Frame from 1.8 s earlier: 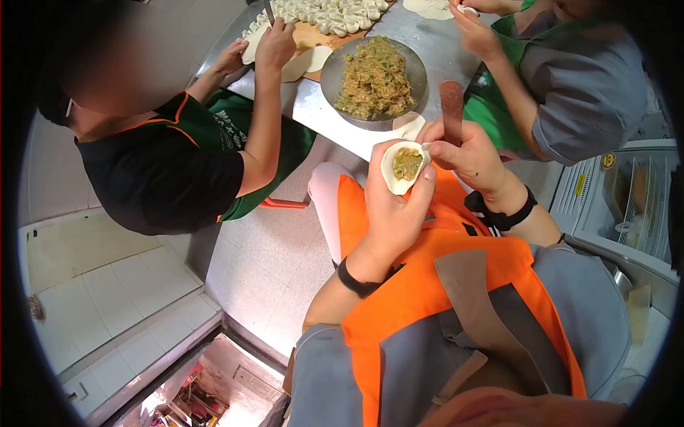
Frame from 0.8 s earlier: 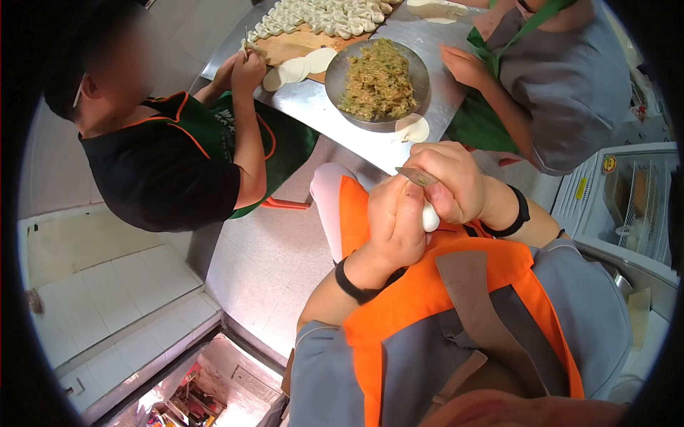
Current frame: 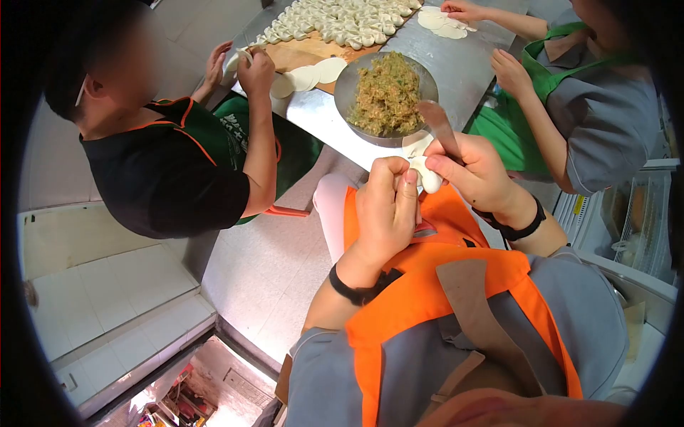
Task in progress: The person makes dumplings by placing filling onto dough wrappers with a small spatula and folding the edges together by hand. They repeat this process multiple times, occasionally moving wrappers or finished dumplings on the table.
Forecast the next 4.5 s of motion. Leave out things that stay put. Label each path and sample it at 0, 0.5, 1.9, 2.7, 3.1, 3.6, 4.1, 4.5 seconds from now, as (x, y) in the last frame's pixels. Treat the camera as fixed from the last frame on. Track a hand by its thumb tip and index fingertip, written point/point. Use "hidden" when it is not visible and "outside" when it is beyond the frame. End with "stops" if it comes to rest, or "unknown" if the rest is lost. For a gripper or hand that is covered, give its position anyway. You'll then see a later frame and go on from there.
small metal spatula: (440, 130) (363, 27) (439, 132) (415, 124) (405, 150) (405, 150) (410, 106) (411, 156)
filled dumpling: (425, 174) (376, 38) hidden hidden hidden hidden hidden hidden
round dumpling wrapper: (417, 142) (417, 142) (420, 174) (395, 151) (382, 152) (384, 153) (382, 146) (397, 147)
left hand: (410, 172)/(406, 170) (388, 157)/(392, 155) (410, 171)/(418, 171) (388, 142)/(399, 137) (365, 146)/(385, 138) (364, 142)/(388, 137) (362, 133)/(386, 131) (380, 139)/(397, 133)
right hand: (432, 163)/(429, 164) (376, 35)/(377, 34) (436, 164)/(436, 166) (436, 129)/(425, 123) (427, 162)/(421, 151) (433, 157)/(426, 151) (426, 114)/(423, 120) (428, 152)/(429, 149)

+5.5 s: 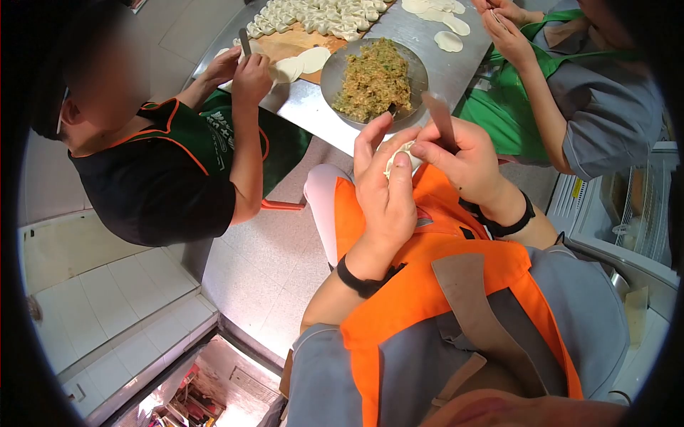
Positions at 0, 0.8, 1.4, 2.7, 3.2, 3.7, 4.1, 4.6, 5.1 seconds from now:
small metal spatula: (441, 123) (411, 122) (395, 82) outside (441, 51) (454, 91) (442, 101) (410, 112) (371, 115)
round dumpling wrapper: (404, 160) (416, 182) (393, 127) hidden hidden hidden hidden hidden hidden
round dumpling wrapper: hidden hidden hidden (409, 0) (442, 52) (434, 112) (418, 125) (394, 144) (355, 145)
round dumpling wrapper: (448, 42) (448, 42) (448, 42) (448, 42) (431, 62) (418, 132) stops
left hand: (402, 153)/(409, 135) (394, 153)/(433, 146) (380, 131)/(376, 126) (387, 160)/(388, 156) (412, 175)/(413, 174) (424, 188)/(426, 192) (406, 157)/(407, 153) (368, 146)/(372, 147) (354, 144)/(363, 134)
right hand: (416, 150)/(420, 146) (422, 157)/(418, 158) (398, 113)/(397, 115) outside (440, 60)/(449, 62) (447, 107)/(453, 105) (427, 124)/(428, 126) (407, 138)/(404, 139) (396, 125)/(385, 115)

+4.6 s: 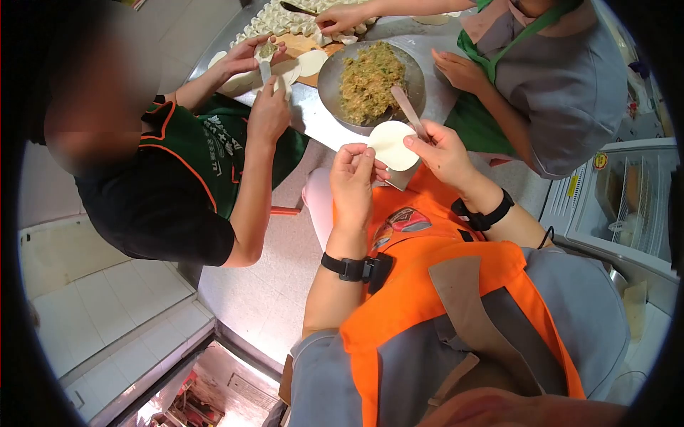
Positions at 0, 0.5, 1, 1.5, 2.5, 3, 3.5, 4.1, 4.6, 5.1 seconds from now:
small metal spatula: (409, 113) (369, 117) (359, 138) (373, 142) (424, 111) (438, 157) (406, 174) (450, 152) (418, 119) (324, 2)
round dumpling wrapper: (393, 145) (353, 147) (353, 140) (339, 138) (389, 167) (404, 176) (418, 221) (406, 185) (392, 151) (335, 22)
left hand: (368, 147)/(372, 148) (352, 146)/(361, 136) (331, 124)/(354, 125) (319, 133)/(343, 119) (407, 169)/(396, 151) (399, 169)/(405, 145) (400, 182)/(430, 199) (418, 183)/(411, 150) (384, 162)/(374, 158) (393, 150)/(392, 144)
right hand: (407, 139)/(403, 140) (395, 127)/(384, 116) (387, 153)/(373, 141) (400, 153)/(390, 148) (411, 147)/(407, 141) (413, 167)/(419, 157) (411, 191)/(405, 181) (417, 167)/(415, 163) (403, 145)/(393, 138) (334, 17)/(340, 17)

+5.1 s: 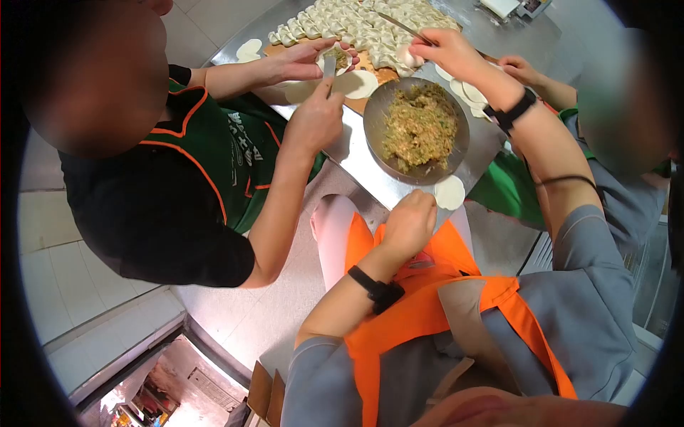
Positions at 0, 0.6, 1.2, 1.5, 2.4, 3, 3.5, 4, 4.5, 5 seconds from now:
small metal spatula: (406, 29) (370, 24) (468, 188) (481, 199) (435, 198) (435, 183) (419, 199) (459, 216) (489, 211) (501, 267)
round dumpling wrapper: (409, 56) (388, 36) hidden hidden hidden hidden hidden hidden hidden hidden
round dumpling wrapper: (449, 193) (449, 189) (455, 222) (458, 224) (418, 194) (388, 194) (398, 191) (434, 222) (445, 252) (472, 273)
left hand: (433, 208)/(433, 203) (442, 209)/(439, 205) (441, 208)/(443, 208) (430, 209)/(436, 210) (399, 179)/(420, 177) (375, 184)/(390, 179) (387, 180)/(401, 176) (423, 211)/(441, 206) (468, 263)/(462, 239) (473, 269)/(487, 264)
right hand: (412, 50)/(416, 51) (379, 35)/(382, 30) (465, 217)/(462, 218) (474, 224)/(472, 221) (454, 210)/(444, 198) (455, 195)/(447, 187) (448, 216)/(437, 204) (462, 226)/(462, 219) (470, 243)/(465, 230) (481, 272)/(487, 261)

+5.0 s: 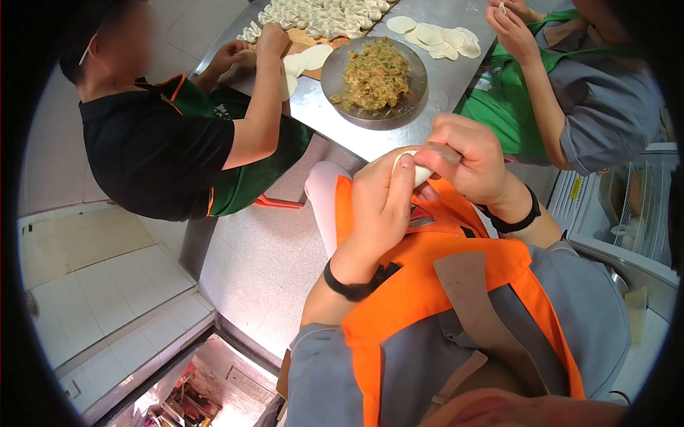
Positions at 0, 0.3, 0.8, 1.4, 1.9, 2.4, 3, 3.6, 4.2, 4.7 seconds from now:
small metal spatula: (445, 154) (414, 169) (420, 139) (391, 78) (293, 9) outside (415, 7) (413, 96) (378, 116) (380, 110)
round dumpling wrapper: (415, 169) (427, 212) (413, 175) (386, 125) (299, 23) hidden hidden hidden hidden hidden
round dumpling wrapper: hidden hidden hidden hidden hidden hidden (417, 27) (419, 142) (365, 128) (367, 131)
left hand: (408, 159)/(432, 157) (414, 181)/(435, 192) (396, 147)/(406, 120) (373, 122)/(370, 121) (369, 134)/(375, 129) (368, 140)/(375, 139) (404, 156)/(408, 159) (412, 132)/(416, 131) (347, 110)/(364, 112) (348, 113)/(366, 116)
right hand: (419, 162)/(426, 150) (420, 186)/(417, 174) (415, 158)/(412, 154) (389, 114)/(386, 113) (297, 18)/(298, 15) outside (413, 24)/(422, 27) (427, 122)/(427, 123) (392, 120)/(384, 110) (401, 118)/(394, 111)

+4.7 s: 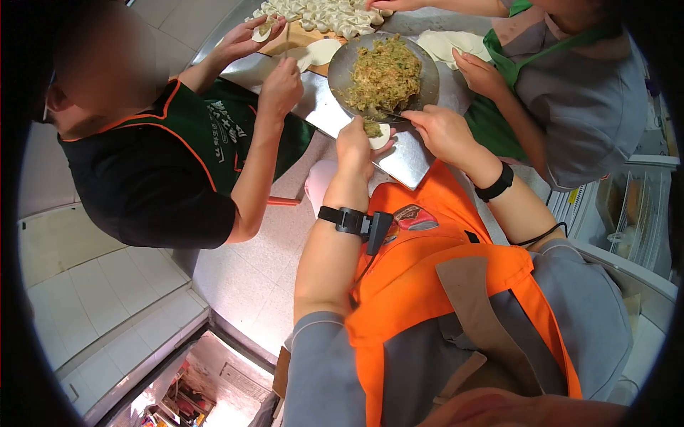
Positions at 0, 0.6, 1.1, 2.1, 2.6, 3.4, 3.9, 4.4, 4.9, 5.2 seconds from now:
small metal spatula: (392, 114) (390, 145) (423, 123) (479, 190) (445, 225) (427, 94) outside outside (438, 33) (455, 50)
round dumpling wrapper: (376, 135) (371, 129) (399, 145) (444, 206) (450, 268) (412, 150) (352, 18) (352, 8) hidden hidden
left hand: (357, 115)/(375, 118) (348, 124)/(371, 113) (379, 134)/(405, 128) (434, 192)/(456, 185) (446, 249)/(458, 217) (397, 156)/(390, 153) (364, 131)/(369, 121) (365, 143)/(370, 139) (414, 169)/(421, 169) (430, 175)/(437, 176)
right hand: (414, 124)/(406, 116) (416, 152)/(409, 158) (422, 135)/(423, 130) (445, 195)/(457, 181) (442, 236)/(437, 218) (420, 137)/(417, 138) (349, 12)/(352, 13) (345, 4)/(349, 4) (439, 43)/(448, 41) (447, 61)/(455, 60)

